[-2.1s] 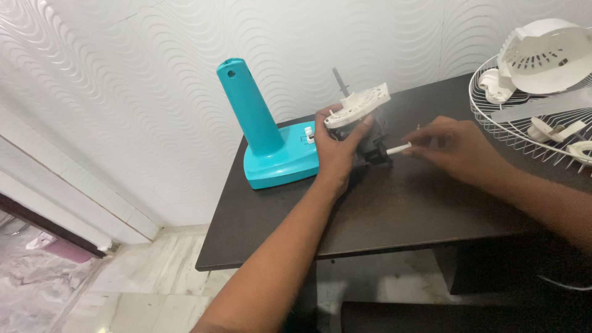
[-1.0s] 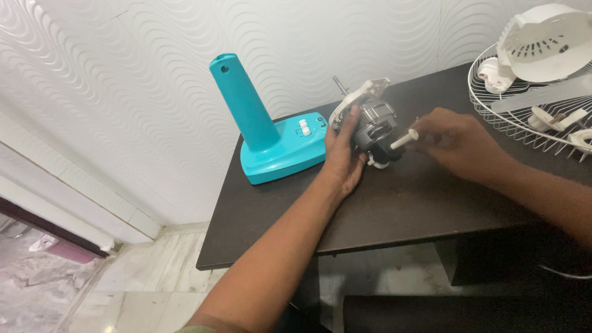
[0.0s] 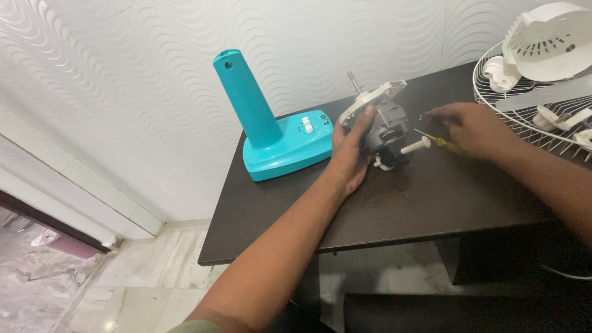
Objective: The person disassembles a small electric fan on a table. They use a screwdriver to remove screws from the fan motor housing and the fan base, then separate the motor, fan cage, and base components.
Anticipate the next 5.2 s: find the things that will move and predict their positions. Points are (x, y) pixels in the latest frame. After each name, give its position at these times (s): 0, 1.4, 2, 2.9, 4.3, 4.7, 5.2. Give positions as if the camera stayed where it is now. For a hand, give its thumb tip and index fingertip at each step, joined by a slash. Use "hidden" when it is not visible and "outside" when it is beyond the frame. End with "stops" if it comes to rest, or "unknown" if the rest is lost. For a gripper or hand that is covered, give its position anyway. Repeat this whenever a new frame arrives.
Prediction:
left hand: (370, 111)/(360, 107) (384, 117)/(362, 102) (393, 125)/(360, 102) (399, 133)/(357, 104) (400, 137)/(366, 102) stops
right hand: (451, 128)/(432, 116) (429, 128)/(428, 127) (438, 116)/(435, 110) (439, 95)/(434, 86) (434, 102)/(409, 92) (430, 103)/(405, 91) (432, 103)/(403, 89)

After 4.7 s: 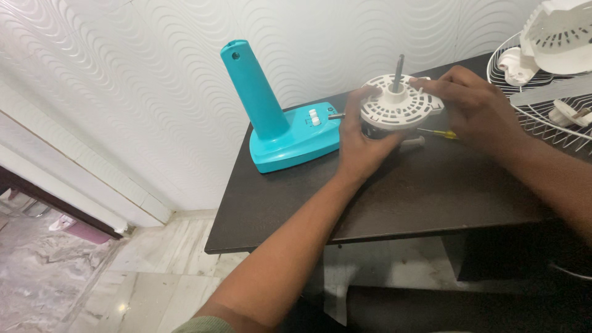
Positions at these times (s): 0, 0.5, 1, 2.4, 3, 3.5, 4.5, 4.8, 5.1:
small metal screw: hidden hidden hidden (416, 70) (417, 92) (416, 94) (418, 93) (419, 94) hidden
right hand: (442, 94)/(415, 82) (444, 95)/(414, 79) (445, 96)/(412, 80) (430, 77)/(429, 69) (428, 94)/(430, 87) (426, 96)/(426, 88) (435, 92)/(434, 83) stops

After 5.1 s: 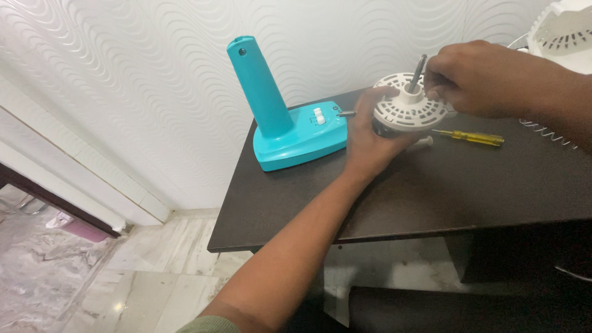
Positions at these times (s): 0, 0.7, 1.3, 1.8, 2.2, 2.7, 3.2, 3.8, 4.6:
right hand: (440, 94)/(440, 86) (437, 91)/(442, 85) (445, 99)/(446, 91) (440, 98)/(436, 91) (435, 96)/(432, 88) (440, 96)/(449, 83) (430, 99)/(431, 89) (435, 101)/(440, 90) (432, 86)/(430, 78)

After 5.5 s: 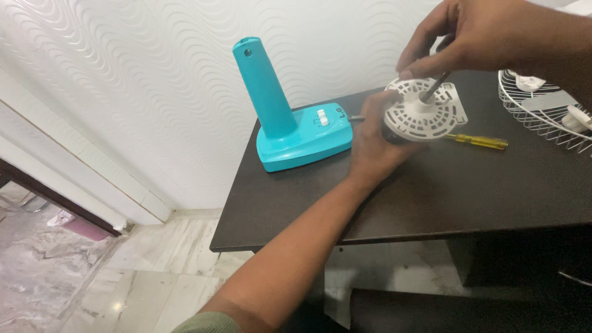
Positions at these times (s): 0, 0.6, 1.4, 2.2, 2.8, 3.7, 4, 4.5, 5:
fan motor with white slotted cover: (417, 113) (415, 114) (416, 116) (406, 112) (397, 107) (398, 110) (397, 108) stops
yellow-handled screwdriver: (474, 141) (474, 141) (474, 141) (474, 141) (501, 70) (408, 59) (406, 59) (399, 58) (391, 61)
small metal screw: (399, 77) (406, 105) (406, 111) (390, 105) (383, 98) (382, 103) (381, 102) stops
left hand: (429, 144)/(397, 95) (431, 142)/(394, 93) (431, 142)/(396, 96) (424, 137)/(379, 99) (417, 130)/(372, 93) (413, 132)/(376, 95) (413, 132)/(375, 94) stops
right hand: (416, 79)/(414, 70) (418, 113)/(421, 98) (418, 121)/(418, 108) (473, 95)/(469, 85) (507, 78)/(512, 71) (409, 58)/(415, 55) (406, 63)/(411, 57) (397, 62)/(406, 54) (388, 56)/(402, 29)

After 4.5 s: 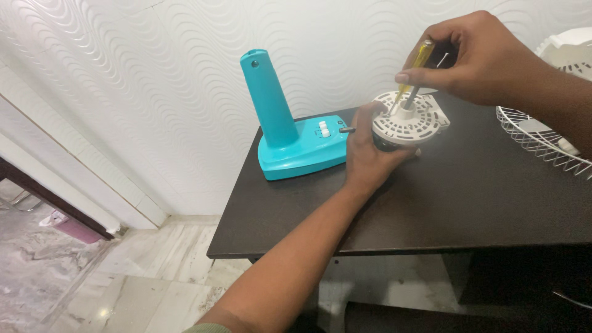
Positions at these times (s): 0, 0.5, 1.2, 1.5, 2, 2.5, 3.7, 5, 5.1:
yellow-handled screwdriver: (410, 76) (402, 79) (401, 76) (402, 75) (397, 74) (403, 75) (398, 74) (405, 79) (407, 80)
right hand: (406, 79)/(414, 72) (397, 73)/(412, 48) (401, 63)/(413, 53) (402, 57)/(422, 47) (414, 50)/(408, 42) (402, 57)/(412, 47) (413, 47)/(410, 37) (402, 61)/(433, 53) (404, 64)/(414, 51)

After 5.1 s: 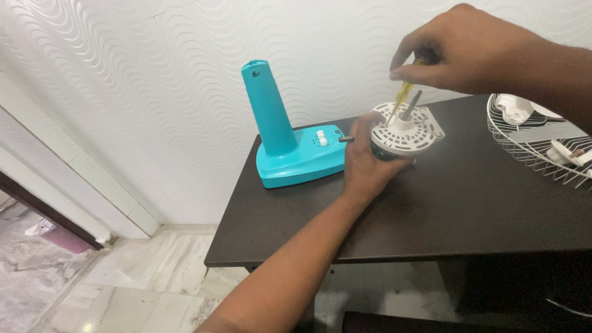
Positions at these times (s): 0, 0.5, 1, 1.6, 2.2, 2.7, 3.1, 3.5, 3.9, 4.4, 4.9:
fan motor with white slotted cover: (402, 132) (402, 132) (403, 132) (406, 132) (415, 140) (421, 144) (419, 148) (420, 156) (415, 159) stops
yellow-handled screwdriver: (404, 91) (407, 95) (408, 93) (412, 99) (440, 121) (452, 143) (459, 159) (462, 166) (467, 175) (463, 169) (463, 164)
left hand: (415, 156)/(383, 119) (415, 154)/(382, 119) (416, 155)/(382, 117) (416, 158)/(390, 115) (423, 167)/(410, 119) (426, 174)/(419, 126) (425, 181)/(427, 133) (425, 184)/(435, 142) (417, 170)/(434, 144) (417, 169)/(434, 145) (413, 167)/(431, 145)
right hand: (401, 76)/(411, 63) (411, 85)/(451, 78) (410, 102)/(416, 82) (418, 108)/(424, 89) (442, 137)/(461, 119) (452, 157)/(475, 150) (456, 175)/(456, 158) (451, 163)/(464, 175) (453, 186)/(463, 176) (455, 172)/(453, 168) (447, 173)/(460, 156)

